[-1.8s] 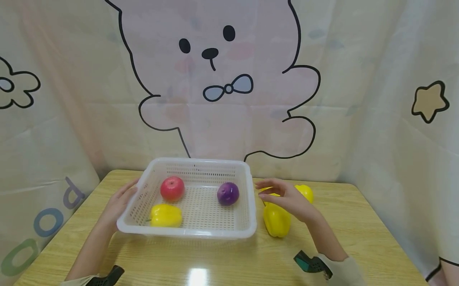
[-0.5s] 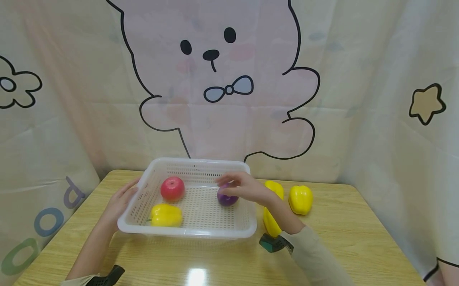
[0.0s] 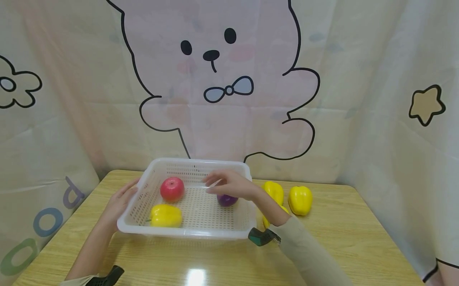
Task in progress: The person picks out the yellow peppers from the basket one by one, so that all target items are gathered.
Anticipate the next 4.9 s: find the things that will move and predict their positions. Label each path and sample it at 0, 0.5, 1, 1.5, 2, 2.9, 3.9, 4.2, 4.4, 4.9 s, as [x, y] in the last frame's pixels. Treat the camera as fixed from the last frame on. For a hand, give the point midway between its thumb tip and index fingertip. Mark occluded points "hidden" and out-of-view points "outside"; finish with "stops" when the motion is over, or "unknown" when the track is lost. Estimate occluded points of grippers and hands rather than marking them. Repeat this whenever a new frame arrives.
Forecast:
right hand: [207, 188] [194, 186] [183, 186] [173, 184] [165, 187] [165, 196] [161, 212] [162, 212] [164, 213] [167, 214]

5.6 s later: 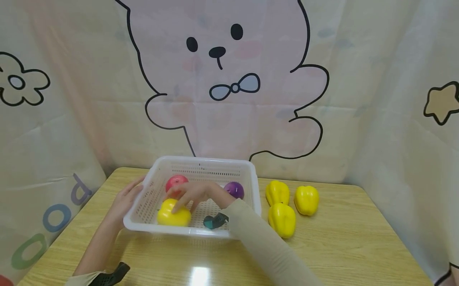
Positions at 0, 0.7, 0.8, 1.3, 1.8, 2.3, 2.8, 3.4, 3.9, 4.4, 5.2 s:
yellow bell pepper: [174, 214] [169, 207] [169, 205] [168, 199] [170, 195] [175, 193] [180, 193] [187, 190] [195, 190] [205, 190] [222, 191]
right hand: [170, 207] [165, 198] [165, 195] [166, 189] [170, 184] [174, 183] [179, 183] [188, 179] [196, 179] [207, 178] [226, 178]

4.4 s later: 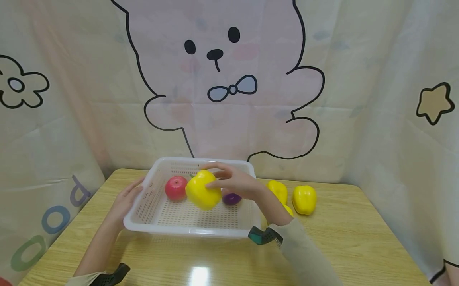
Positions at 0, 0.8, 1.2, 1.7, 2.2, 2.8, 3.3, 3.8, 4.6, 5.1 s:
yellow bell pepper: [204, 190] [221, 191] [228, 192] [235, 194] [244, 197] [254, 203] [260, 207] [267, 211] [278, 213] [286, 216]
right hand: [206, 179] [225, 178] [231, 181] [239, 183] [249, 186] [260, 191] [267, 195] [274, 199] [286, 201] [294, 204]

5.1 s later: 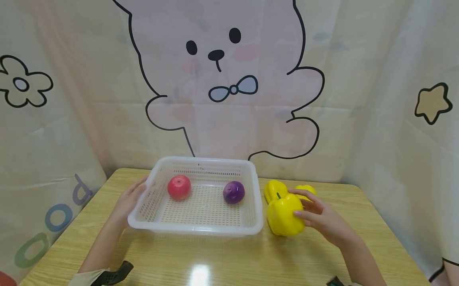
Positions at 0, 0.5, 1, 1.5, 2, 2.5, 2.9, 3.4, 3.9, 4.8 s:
yellow bell pepper: [287, 214] [294, 216] [300, 217] [302, 215] [305, 213] [307, 213] [307, 213] [309, 213] [309, 217] [312, 222]
right hand: [294, 202] [300, 204] [307, 204] [311, 202] [314, 200] [315, 200] [315, 200] [317, 201] [316, 206] [319, 213]

